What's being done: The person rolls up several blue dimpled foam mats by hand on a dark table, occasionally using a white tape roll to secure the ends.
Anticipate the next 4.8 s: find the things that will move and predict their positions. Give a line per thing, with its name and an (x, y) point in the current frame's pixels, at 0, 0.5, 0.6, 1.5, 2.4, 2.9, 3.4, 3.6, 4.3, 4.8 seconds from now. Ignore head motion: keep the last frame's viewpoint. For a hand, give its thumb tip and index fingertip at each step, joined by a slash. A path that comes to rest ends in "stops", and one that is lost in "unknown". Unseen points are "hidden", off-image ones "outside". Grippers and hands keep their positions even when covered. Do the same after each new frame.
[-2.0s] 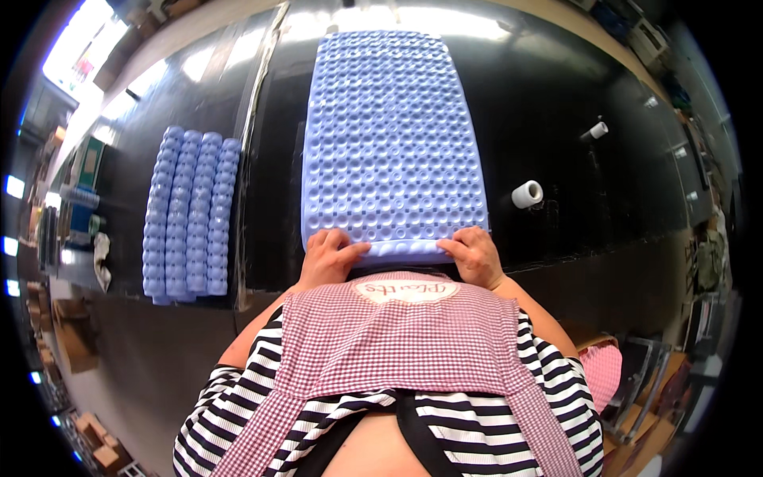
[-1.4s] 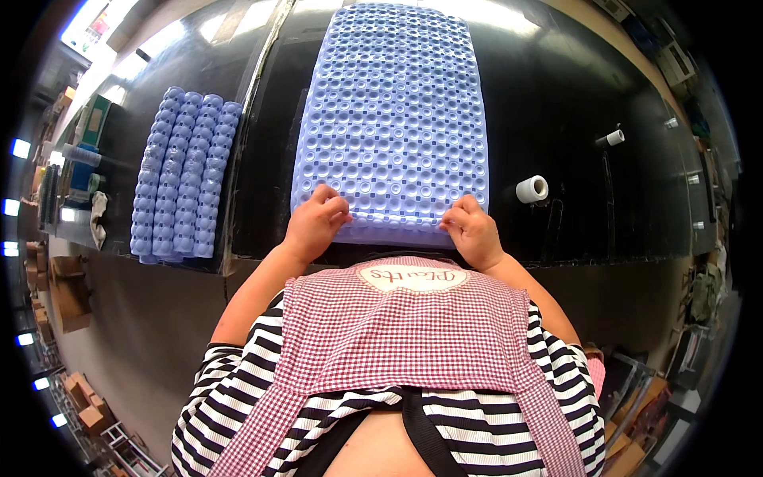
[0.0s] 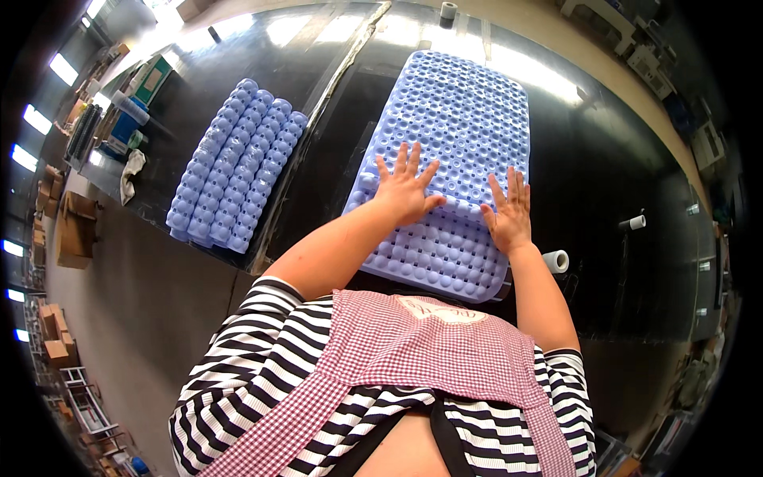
blue dimpled mat: (451, 141) (451, 145) (458, 144) (446, 158) (451, 146) (440, 184) (449, 160) (440, 150) (451, 151) (453, 143)
left hand: (442, 202)/(433, 163) (442, 166)/(444, 149) (434, 179)/(437, 167) (439, 199)/(445, 179) (423, 185)/(438, 164) (408, 240)/(420, 226) (456, 170)/(449, 140) (459, 162)/(461, 150) (449, 185)/(460, 162) (468, 158)/(467, 151)
right hand: (482, 209)/(492, 179) (454, 219)/(472, 185) (457, 207)/(475, 175) (472, 217)/(477, 204) (458, 193)/(468, 170) (461, 253)/(457, 236) (464, 209)/(470, 185) (457, 201)/(468, 169) (458, 204)/(470, 171) (470, 162)/(479, 148)

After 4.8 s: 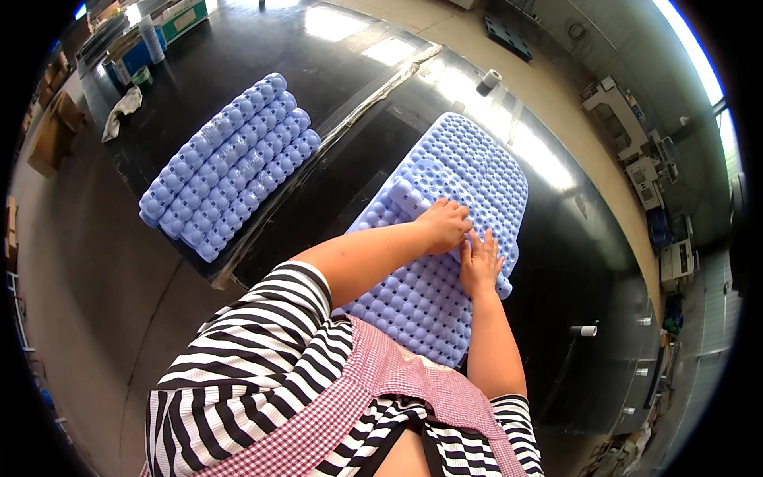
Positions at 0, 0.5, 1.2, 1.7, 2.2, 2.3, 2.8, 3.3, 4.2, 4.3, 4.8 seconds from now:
blue dimpled mat: (453, 221) (452, 228) (424, 283) (426, 280) (434, 283) (437, 286) (420, 300) (431, 266) (446, 214) (444, 223) (436, 268)
white tape roll: (506, 356) (506, 356) (506, 356) (513, 328) (436, 288) (442, 292) (415, 353) (452, 245) (468, 207) (461, 235) (441, 292)
left hand: (462, 242)/(463, 233) (439, 244)/(453, 226) (403, 299)/(428, 271) (408, 296)/(430, 266) (426, 298)/(447, 275) (428, 297)/(445, 289) (417, 286)/(415, 272) (399, 275)/(422, 248) (425, 219)/(443, 203) (423, 231)/(438, 219) (430, 244)/(435, 236)
right hand: (462, 245)/(474, 232) (449, 254)/(466, 236) (494, 312)/(504, 298) (509, 326)/(511, 321) (432, 282)/(433, 280) (429, 285)/(433, 279) (398, 338)/(471, 298) (450, 238)/(457, 218) (465, 205)/(459, 203) (457, 234)/(456, 224) (432, 287)/(441, 269)

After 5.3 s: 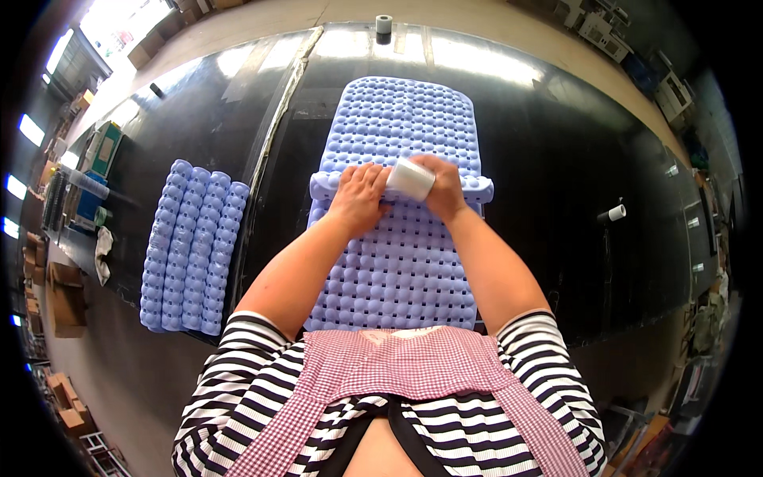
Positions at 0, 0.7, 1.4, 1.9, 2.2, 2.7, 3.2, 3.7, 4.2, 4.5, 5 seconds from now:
blue dimpled mat: (399, 187) (400, 218) (400, 171) (237, 222) (112, 240) (166, 231) hidden hidden hidden hidden hidden
blue dimpled mat: (399, 215) (399, 215) (399, 215) (399, 215) (399, 215) (399, 215) (399, 215) (398, 209) (398, 214) (401, 219) (427, 147)
white tape roll: (410, 179) (423, 211) (397, 202) (538, 297) (547, 290) (544, 288) (532, 289) (538, 300) stops
left hand: (386, 204)/(390, 171) (382, 212)/(383, 202) (390, 180)/(386, 156) (237, 248)/(216, 230) (124, 258)/(106, 247) (166, 269)/(171, 258) (290, 289)/(279, 265) (319, 298)/(306, 270) (315, 285)/(328, 272) (243, 224)/(261, 208) outside
right hand: (410, 171)/(406, 166) (414, 208)/(411, 201) (409, 202)/(401, 191) (546, 289)/(545, 286) (558, 284)/(554, 277) (557, 281)/(552, 273) (543, 289)/(563, 278) (452, 311)/(474, 287) (471, 295)/(474, 285) (557, 267)/(545, 250) (696, 119)/(663, 68)

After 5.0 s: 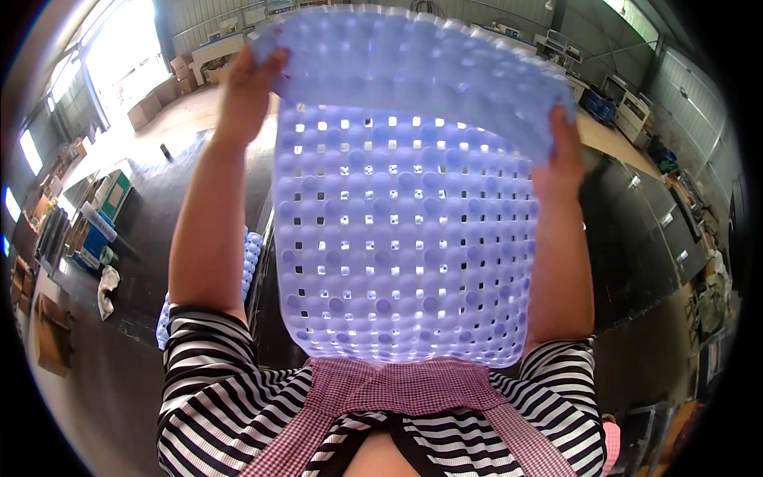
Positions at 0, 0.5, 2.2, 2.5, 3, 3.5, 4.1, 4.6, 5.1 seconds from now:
blue dimpled mat: (403, 191) (386, 242) (386, 250) (385, 260) (386, 258) (385, 253) (385, 248) (386, 221) (385, 229)
left hand: (284, 54)/(282, 38) (316, 228)/(319, 223) (357, 334)/(368, 314) (355, 347)/(365, 336) (354, 339)/(357, 332) (356, 333)/(350, 325) (357, 330)/(365, 315) (383, 254)/(368, 230) (375, 270)/(377, 256)
right hand: (561, 109)/(543, 90) (430, 300)/(435, 279) (421, 329)/(416, 314) (421, 344)/(418, 333) (424, 342)/(421, 336) (425, 332)/(428, 326) (429, 328)/(426, 311) (417, 258)/(420, 241) (412, 281)/(410, 255)

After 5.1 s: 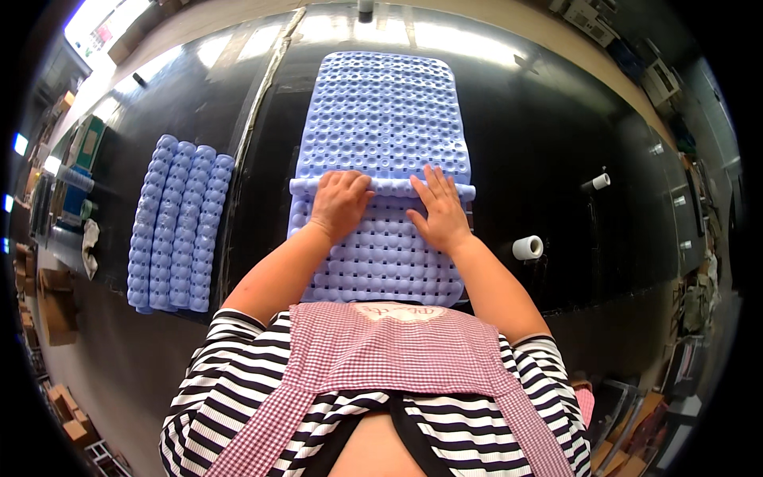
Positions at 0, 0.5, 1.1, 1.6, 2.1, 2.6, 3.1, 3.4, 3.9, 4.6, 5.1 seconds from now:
blue dimpled mat: (384, 143) (382, 170) (383, 156) (394, 131) (390, 134) (382, 200) (379, 219) (381, 212) (377, 196) (386, 161) (382, 241)
left hand: (368, 195)/(371, 178) (359, 234)/(364, 218) (386, 194)/(394, 177) (400, 136)/(394, 118) (374, 168)/(382, 145) (329, 234)/(323, 232) (304, 279)/(288, 251) (317, 244)/(300, 219) (370, 248)/(371, 214) (390, 171)/(388, 150) (383, 265)/(377, 237)
right hand: (413, 210)/(413, 178) (416, 238)/(425, 217) (406, 205)/(407, 174) (407, 170)/(410, 145) (411, 167)/(401, 150) (455, 257)/(458, 240) (471, 269)/(476, 248) (463, 251)/(480, 223) (394, 214)/(408, 181) (388, 188)/(400, 150) (388, 263)/(397, 237)

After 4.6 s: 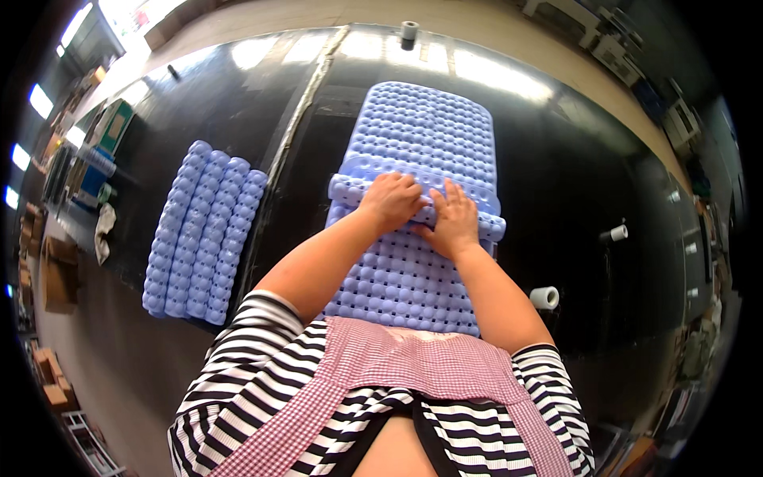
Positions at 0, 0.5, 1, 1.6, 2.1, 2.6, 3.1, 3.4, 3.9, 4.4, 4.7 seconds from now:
blue dimpled mat: (417, 200) (407, 280) (414, 275) (411, 274) (415, 281) (409, 292) (412, 243) (418, 215) (420, 183) (416, 242) (417, 213)
white tape roll: (544, 298) (544, 298) (542, 293) (441, 278) (435, 289) (413, 336) (430, 220) (424, 262) (432, 162) (421, 297) (435, 207)
left hand: (421, 212)/(420, 189) (405, 303)/(402, 276) (409, 292)/(406, 263) (410, 292)/(409, 259) (426, 289)/(429, 285) (408, 276)/(406, 264) (393, 270)/(402, 226) (399, 227)/(409, 182) (403, 193)/(408, 167) (402, 233)/(402, 221) (401, 217)/(407, 209)
right hand: (417, 227)/(432, 191) (410, 301)/(422, 278) (551, 284)/(550, 273) (438, 265)/(439, 265) (415, 280)/(424, 265) (404, 324)/(448, 263) (425, 217)/(420, 212) (414, 256)/(413, 233) (426, 159)/(422, 160) (416, 293)/(417, 268) (428, 203)/(423, 199)

